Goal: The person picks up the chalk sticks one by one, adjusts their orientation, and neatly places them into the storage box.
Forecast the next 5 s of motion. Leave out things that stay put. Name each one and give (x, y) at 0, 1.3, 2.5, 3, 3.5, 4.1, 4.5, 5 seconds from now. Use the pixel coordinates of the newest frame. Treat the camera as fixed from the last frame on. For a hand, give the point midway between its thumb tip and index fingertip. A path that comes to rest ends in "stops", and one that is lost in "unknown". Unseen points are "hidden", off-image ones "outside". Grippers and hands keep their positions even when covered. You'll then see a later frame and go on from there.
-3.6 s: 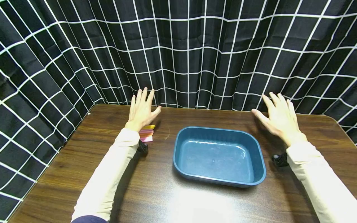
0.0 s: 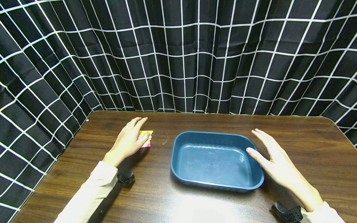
pink chalk stick: (145, 146) (145, 146) (145, 146) (141, 146) (143, 148) (142, 147) (145, 146) (152, 143)
left hand: (159, 124) (155, 135) (152, 142) (152, 144) (153, 146) (155, 144) (157, 144) (163, 142)
right hand: (251, 136) (244, 142) stops

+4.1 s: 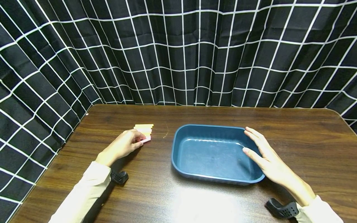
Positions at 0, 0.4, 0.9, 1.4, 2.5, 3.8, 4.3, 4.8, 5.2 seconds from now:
pink chalk stick: (143, 141) (146, 141) (152, 138) (158, 135) (180, 131) (206, 139) (218, 144) (223, 150) (225, 153)
left hand: (155, 139) (158, 139) (163, 136) (169, 133) (189, 130) (213, 137) (224, 141) (229, 145) (230, 148)

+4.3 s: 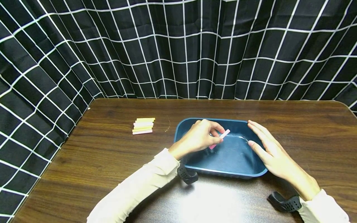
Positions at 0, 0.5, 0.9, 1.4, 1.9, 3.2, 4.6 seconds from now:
pink chalk stick: (220, 138) (226, 145) (228, 148) (228, 150) (251, 157) stops
left hand: (227, 135) (231, 140) (232, 142) (233, 143) (236, 142) (219, 132) (187, 125)

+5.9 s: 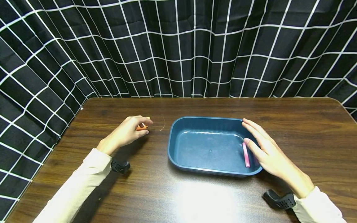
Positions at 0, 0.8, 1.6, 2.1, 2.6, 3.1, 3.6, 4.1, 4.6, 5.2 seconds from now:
pink chalk stick: (138, 132) (138, 132) (140, 136) (141, 137) (145, 133) (152, 129) (164, 129) (176, 129) (188, 131) (201, 132)
left hand: (160, 126) (153, 129) (154, 134) (153, 135) (158, 131) (163, 128) (175, 128) (186, 128) (197, 129) (207, 130)

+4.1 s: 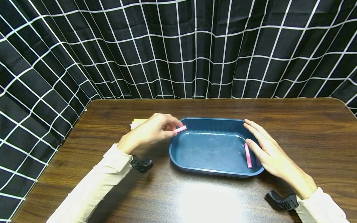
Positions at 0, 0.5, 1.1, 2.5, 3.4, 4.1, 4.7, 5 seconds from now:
pink chalk stick: (178, 130) (189, 131) (202, 133) (223, 144) (234, 150) (244, 159) stops
left hand: (188, 129) (199, 130) (209, 131) (228, 140) (238, 147) (245, 153) (244, 157) (245, 160)

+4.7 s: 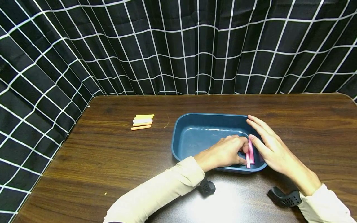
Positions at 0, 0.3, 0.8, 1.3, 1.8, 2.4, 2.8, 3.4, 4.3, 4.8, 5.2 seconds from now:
left hand: (247, 153) (248, 157) (248, 156) (243, 148) (235, 140) (217, 128) (208, 124) (192, 119) (171, 120) (163, 121) (158, 124)

